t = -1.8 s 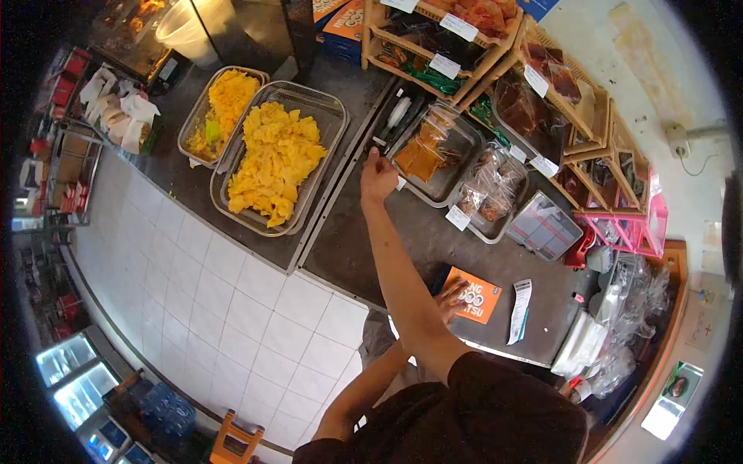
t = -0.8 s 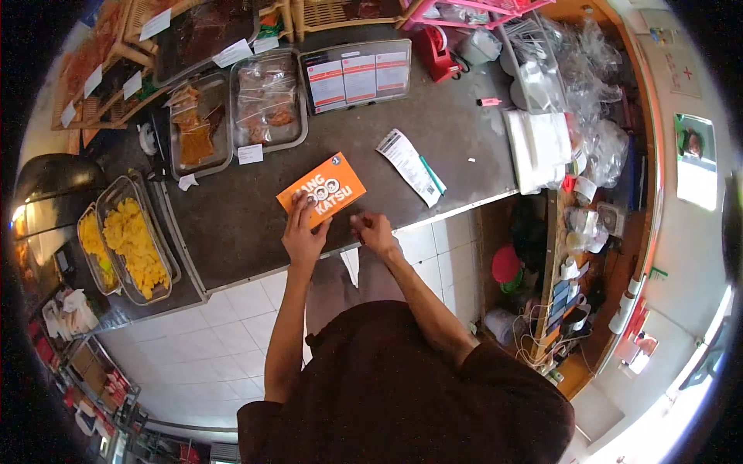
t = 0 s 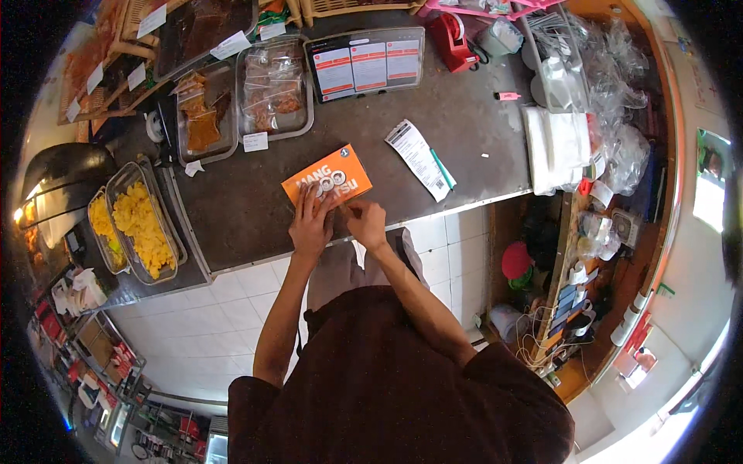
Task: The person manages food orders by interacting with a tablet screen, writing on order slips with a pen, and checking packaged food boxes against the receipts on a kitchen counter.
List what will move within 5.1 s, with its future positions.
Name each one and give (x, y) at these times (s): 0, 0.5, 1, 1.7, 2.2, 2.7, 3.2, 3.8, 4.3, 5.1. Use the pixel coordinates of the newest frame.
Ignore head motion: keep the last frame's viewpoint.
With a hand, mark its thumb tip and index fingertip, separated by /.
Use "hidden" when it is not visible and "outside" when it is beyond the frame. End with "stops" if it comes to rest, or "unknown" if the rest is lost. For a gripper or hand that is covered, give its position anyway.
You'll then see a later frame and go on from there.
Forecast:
orange Mang Katsu box: (327, 182) (335, 178) (315, 229) (259, 201) (262, 176) stops
white order receipt: (419, 160) (419, 160) (419, 160) (292, 200) (287, 193) (279, 223) stops
green pen: (441, 168) (442, 160) (428, 147) (444, 148) (454, 150) (377, 132) (409, 122) stops
white order receipt: hidden hidden hidden hidden hidden (82, 280) (82, 280) (93, 310) (100, 324) (124, 300)
open takeaway box with chicken and rice: hidden hidden hidden hidden hidden (99, 283) (99, 283) (99, 283) (116, 271) (134, 281)
left hand: (329, 211)/(333, 191) (328, 207)/(308, 159) (334, 261)/(284, 244) (270, 237)/(222, 218) (317, 208)/(291, 193) (313, 251)/(293, 236) (200, 344)/(199, 342) (108, 326)/(111, 318) (102, 320)/(103, 314) (120, 289)/(126, 289)
right hand: (343, 209)/(346, 207) (439, 174)/(447, 163) (420, 160)/(424, 148) (315, 202)/(308, 189) (447, 157)/(445, 144) (376, 145)/(381, 129) (130, 280)/(132, 272) (100, 312)/(104, 309) (118, 264)/(119, 258) (143, 282)/(145, 281)

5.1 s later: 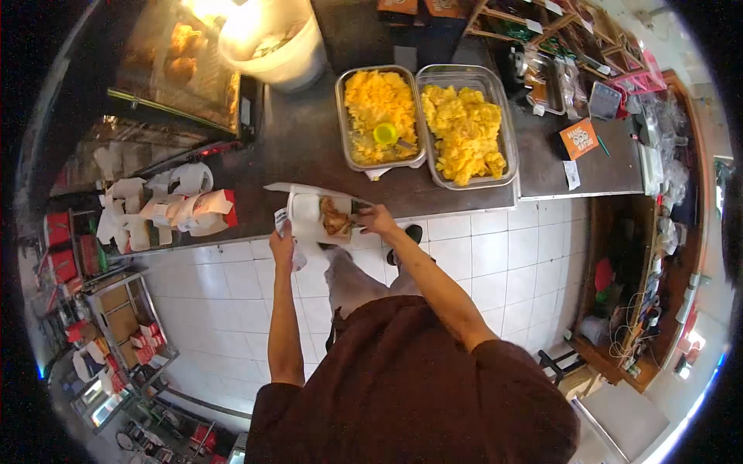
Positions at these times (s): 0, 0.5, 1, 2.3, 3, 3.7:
white order receipt: (289, 238) (292, 242) (303, 242) (401, 245) (553, 187) (460, 177)
open takeaway box with chicken and rice: (320, 215) (325, 210) (331, 205) (433, 205) (556, 173) (556, 173)
left hand: (289, 220)/(289, 226) (290, 225)/(291, 232) (300, 220)/(304, 228) (406, 230)/(400, 227) (536, 164)/(531, 146) (409, 145)/(421, 106)
right hand: (356, 214)/(352, 216) (351, 190)/(358, 199) (360, 185)/(362, 189) (477, 203)/(476, 200) (575, 189)/(567, 166) (490, 205)/(479, 198)

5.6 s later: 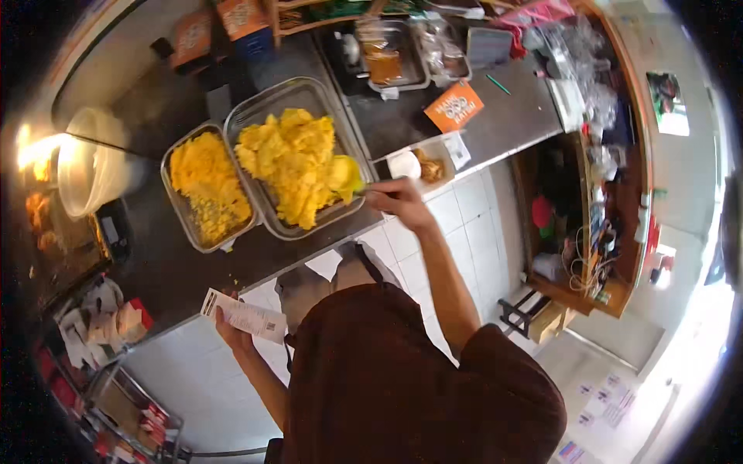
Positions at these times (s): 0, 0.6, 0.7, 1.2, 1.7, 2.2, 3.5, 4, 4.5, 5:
white order receipt: (245, 316) (237, 325) (237, 334) (239, 383) (140, 391) (143, 396) (204, 295) (217, 291) (342, 247) (427, 167)
lime green scoop: (345, 175) (382, 163) (275, 194) (212, 208) stops
small green sachet: hidden hidden hidden hidden (106, 130) (72, 145) (436, 168) (433, 170) stops
left hand: (215, 303)/(219, 288) (209, 321)/(211, 306) (209, 332)/(209, 319) (219, 394)/(213, 381) (123, 397)/(108, 369) (124, 401)/(108, 370) (147, 292)/(150, 219) (166, 285)/(170, 229) (292, 241)/(281, 203) (392, 144)/(375, 96)
right hand: (358, 200)/(351, 196) (380, 201)/(376, 195) (298, 212)/(296, 209) (108, 150)/(108, 142) (104, 142)/(109, 132) (70, 145)/(74, 135) (444, 164)/(449, 151) (409, 134)/(411, 129) (436, 70)/(445, 67) (455, 65)/(456, 66)

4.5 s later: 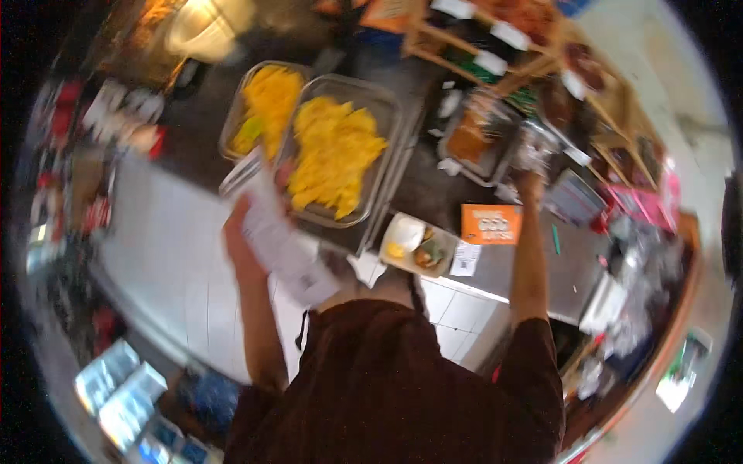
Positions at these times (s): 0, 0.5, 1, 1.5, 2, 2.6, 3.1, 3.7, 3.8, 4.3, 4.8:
white order receipt: (279, 232) (365, 223) (387, 225) (385, 236) (387, 245) (387, 257) (394, 257) (377, 269) (376, 259) (514, 293) (533, 258)
clear sauce packet: (532, 162) (528, 171) (449, 256) hidden hidden hidden hidden hidden hidden hidden hidden
left hand: (247, 194)/(271, 167) (334, 181)/(372, 137) (358, 185)/(405, 140) (366, 203)/(410, 148) (355, 220)/(413, 166) (345, 247)/(413, 182) (367, 257)/(422, 181) (346, 267)/(411, 197) (353, 242)/(403, 180) (404, 289)/(411, 282) (493, 272)/(506, 262)
right hand: (516, 177)/(525, 180) (527, 181)/(529, 183) (454, 266)/(458, 259) (446, 263)/(453, 253) (432, 266)/(438, 252) (459, 258)/(460, 246) (459, 258)/(461, 247) (461, 260)/(454, 246) (445, 278)/(433, 255) (508, 293)/(500, 297) (551, 243)/(556, 240)

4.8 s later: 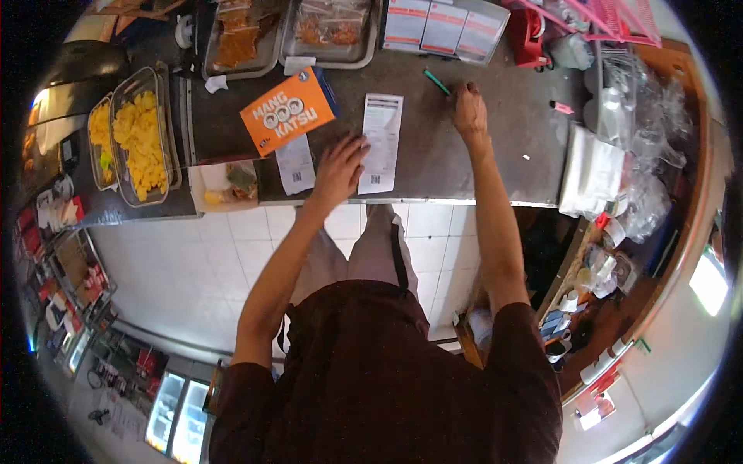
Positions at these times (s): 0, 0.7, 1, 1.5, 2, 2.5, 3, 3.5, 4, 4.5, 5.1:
green pen: (438, 82) (422, 150) (417, 139) (385, 157) (385, 157) (385, 157) (385, 157) hidden hidden hidden hidden
open takeaway box with chicken and rice: (225, 186) (225, 186) (225, 186) (225, 186) (221, 192) (386, 183) (463, 153) stops
small green sachet: (241, 179) (241, 179) (241, 179) (241, 179) (243, 179) (409, 171) (394, 121) hidden hidden hidden hidden
right hand: (454, 99)/(461, 93) (400, 157)/(403, 153) (400, 146)/(404, 141) (440, 140)/(443, 144) (260, 187)/(270, 186) (431, 178)/(433, 176) (467, 263)/(469, 260) (557, 294)/(555, 292) (597, 279)/(601, 277) (568, 321)/(570, 323) (605, 290)/(612, 291)

